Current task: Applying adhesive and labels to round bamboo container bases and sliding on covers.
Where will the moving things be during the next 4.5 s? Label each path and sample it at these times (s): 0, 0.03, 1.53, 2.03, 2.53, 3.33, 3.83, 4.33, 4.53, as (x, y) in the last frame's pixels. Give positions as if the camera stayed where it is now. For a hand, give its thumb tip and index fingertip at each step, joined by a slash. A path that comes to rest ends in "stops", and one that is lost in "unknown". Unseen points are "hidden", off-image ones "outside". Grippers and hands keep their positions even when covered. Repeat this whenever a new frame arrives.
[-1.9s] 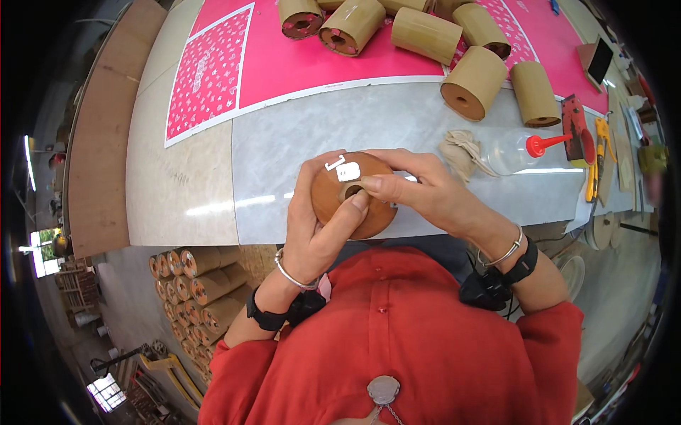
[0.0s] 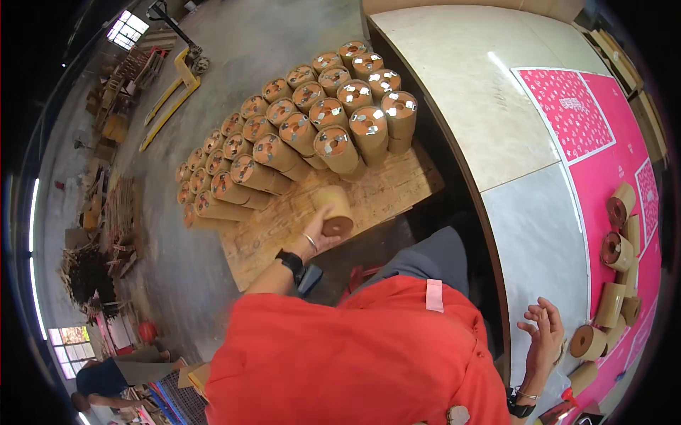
wooden cylinder wrapped in cardboard: (333, 210) (330, 209) hidden hidden hidden hidden (387, 206) stops
wooden cylinder with metal brackets: (585, 342) (585, 342) (585, 340) (571, 301) (562, 305) (559, 303) (555, 303) (550, 302) (554, 307)
brown cardboard sleeve: (591, 342) (591, 342) (587, 341) (569, 305) (566, 310) (595, 308) stops
beige cloth rag: (557, 354) (557, 354) (557, 354) (557, 354) (557, 354) (557, 354) (550, 346) (585, 301) (562, 321)
left hand: (333, 204)/(337, 210) (328, 201)/(332, 208) (580, 349)/(587, 311) (550, 312)/(572, 276) (560, 282)/(555, 276) (545, 315)/(574, 272) (535, 323)/(566, 281) (536, 323)/(562, 287) (536, 323)/(562, 290)
right hand: (544, 309)/(540, 300) (543, 309)/(539, 301) (507, 368)/(507, 360) (527, 362)/(525, 352) (565, 320)/(553, 330) (598, 316)/(586, 322) (538, 344)/(552, 342) (562, 302)/(576, 295) (544, 326)/(557, 320)

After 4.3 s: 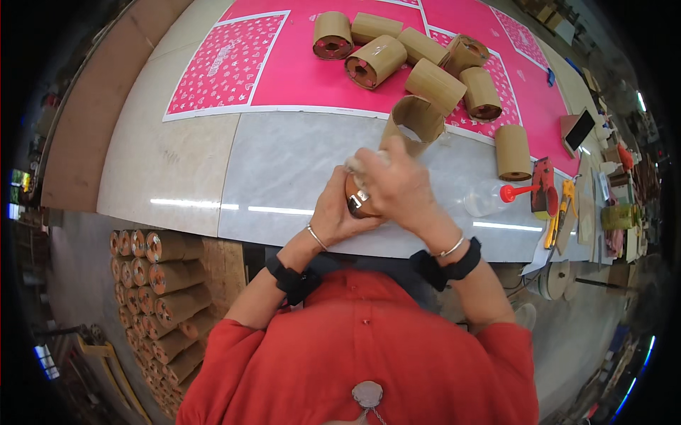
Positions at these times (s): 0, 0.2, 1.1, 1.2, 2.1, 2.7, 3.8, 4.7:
wooden cylinder with metal brackets: (364, 194) (373, 190) (375, 192) (369, 192) (357, 191) (339, 186) (363, 197) (353, 193)
beige cloth rag: (364, 163) (366, 210) (389, 197) (377, 186) (416, 212) (331, 201) hidden (355, 159)
left hand: (381, 219)/(359, 169) (381, 219)/(361, 170) (384, 224)/(365, 169) (381, 223)/(361, 170) (365, 223)/(335, 170) (340, 222)/(308, 177) (349, 238)/(327, 199) (351, 222)/(328, 179)
right hand: (361, 186)/(359, 167) (372, 226)/(367, 211) (397, 212)/(397, 195) (376, 201)/(374, 184) (415, 208)/(417, 195) (327, 205)/(319, 191) (334, 208)/(335, 202) (355, 163)/(359, 155)

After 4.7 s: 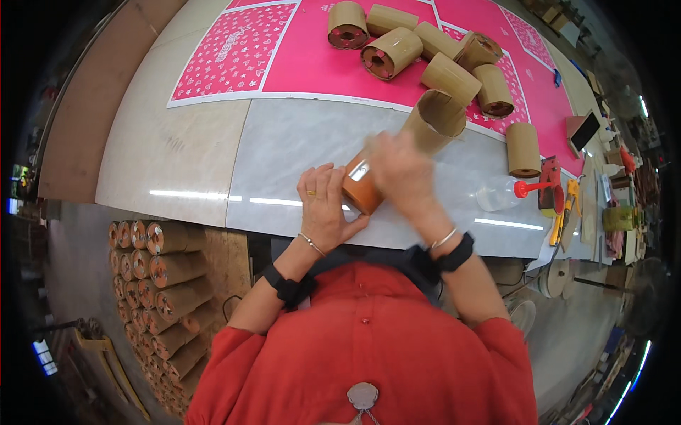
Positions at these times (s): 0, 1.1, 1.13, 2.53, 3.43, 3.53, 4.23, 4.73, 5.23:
wooden cylinder with metal brackets: (368, 183) (374, 181) (368, 192) (367, 191) (383, 191) (373, 197) (387, 212) (369, 207) (365, 188)
beige cloth rag: (375, 147) (376, 163) (376, 163) (411, 139) (349, 204) (357, 199) (405, 172) (433, 190) (401, 191)
left hand: (364, 212)/(343, 167) (363, 219)/(348, 181) (365, 220)/(348, 181) (364, 228)/(342, 185) (370, 235)/(349, 186) (362, 233)/(345, 189) (378, 240)/(364, 199) (367, 237)/(357, 183) (378, 213)/(352, 161)
right hand: (372, 152)/(376, 144) (358, 180)/(362, 174) (367, 171)/(372, 165) (396, 161)/(402, 155) (365, 201)/(367, 195) (368, 196)/(371, 193) (398, 185)/(403, 183) (431, 186)/(433, 183) (350, 185)/(349, 171)

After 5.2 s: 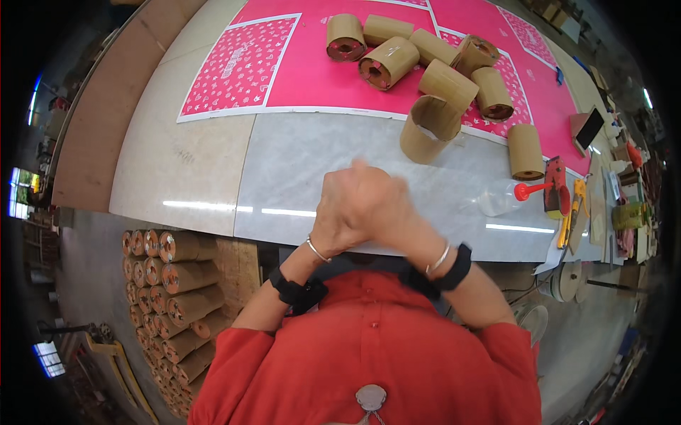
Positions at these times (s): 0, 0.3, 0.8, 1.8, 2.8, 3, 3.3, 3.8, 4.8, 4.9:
wooden cylinder with metal brackets: (367, 197) (372, 200) (378, 200) (399, 190) (461, 228) (456, 223) (442, 217) (443, 225) (437, 223) (438, 222)
brown cardboard sleeve: (429, 130) (429, 130) (429, 130) (429, 130) (411, 143) (392, 158) (368, 184) (367, 204) (362, 209) (361, 209)
beige cloth rag: (401, 199) (375, 200) (353, 216) (470, 198) stops
left hand: (381, 220)/(354, 170) (384, 225)/(358, 176) (382, 223)/(359, 177) (394, 206)/(377, 157) (408, 162)/(397, 151) (382, 157)/(380, 154) (343, 179)/(351, 180) (354, 225)/(359, 213) (356, 232)/(358, 198) (355, 234)/(357, 200)
right hand: (352, 194)/(350, 180) (377, 214)/(376, 203) (359, 215)/(359, 209) (443, 210)/(430, 185) (479, 235)/(472, 210) (475, 231)/(470, 206) (465, 227)/(461, 197) (452, 233)/(461, 201) (448, 226)/(453, 203) (450, 225)/(455, 202)

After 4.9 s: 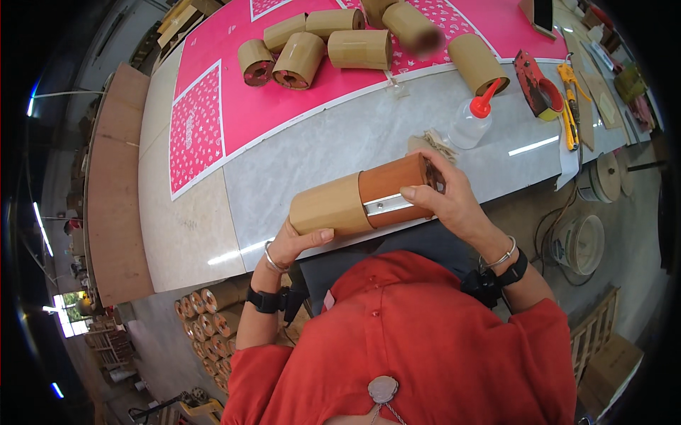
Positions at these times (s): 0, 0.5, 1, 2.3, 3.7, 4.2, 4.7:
wooden cylinder with metal brackets: (396, 191) (398, 200) (400, 199) (387, 209) (368, 254) (360, 211) (357, 214)
brown cardboard sleeve: (330, 208) (329, 218) (335, 222) (308, 225) (295, 257) (303, 226) (303, 230)
left hand: (330, 234)/(328, 200) (319, 247)/(330, 208) (329, 259)/(342, 217) (264, 249)/(291, 212) (247, 272)/(284, 230) (287, 246)/(294, 212) (270, 248)/(291, 216)
right hand: (404, 190)/(409, 161) (409, 186)/(407, 169) (410, 181)/(406, 170) (391, 232)/(398, 165) (394, 285)/(376, 246) (375, 234)/(349, 201) (372, 241)/(343, 209)

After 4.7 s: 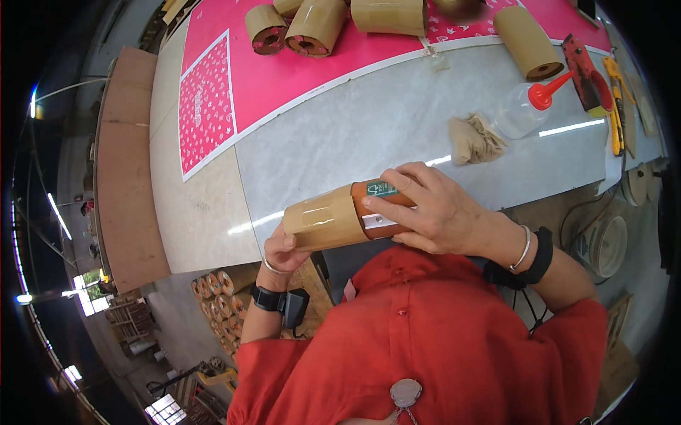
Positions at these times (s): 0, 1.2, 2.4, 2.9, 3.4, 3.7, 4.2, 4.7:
wooden cylinder with metal brackets: (386, 207) (386, 212) (383, 211) (300, 208) (313, 209) (325, 205) (324, 212) (320, 211)
brown cardboard sleeve: (323, 220) (327, 222) (332, 214) (320, 221) (356, 216) (366, 208) (367, 203) (361, 204)
left hand: (287, 241)/(311, 202) (296, 216)/(313, 206) (305, 199)/(320, 196) (257, 199)/(277, 172) (298, 197)/(298, 163) (314, 192)/(313, 164) (346, 242)/(325, 171) (345, 233)/(332, 170)
right hand: (402, 236)/(371, 203) (411, 243)/(402, 188) (407, 237)/(405, 176) (290, 252)/(289, 181) (311, 194)/(305, 160) (318, 186)/(309, 164) (381, 254)/(353, 168) (362, 239)/(350, 174)

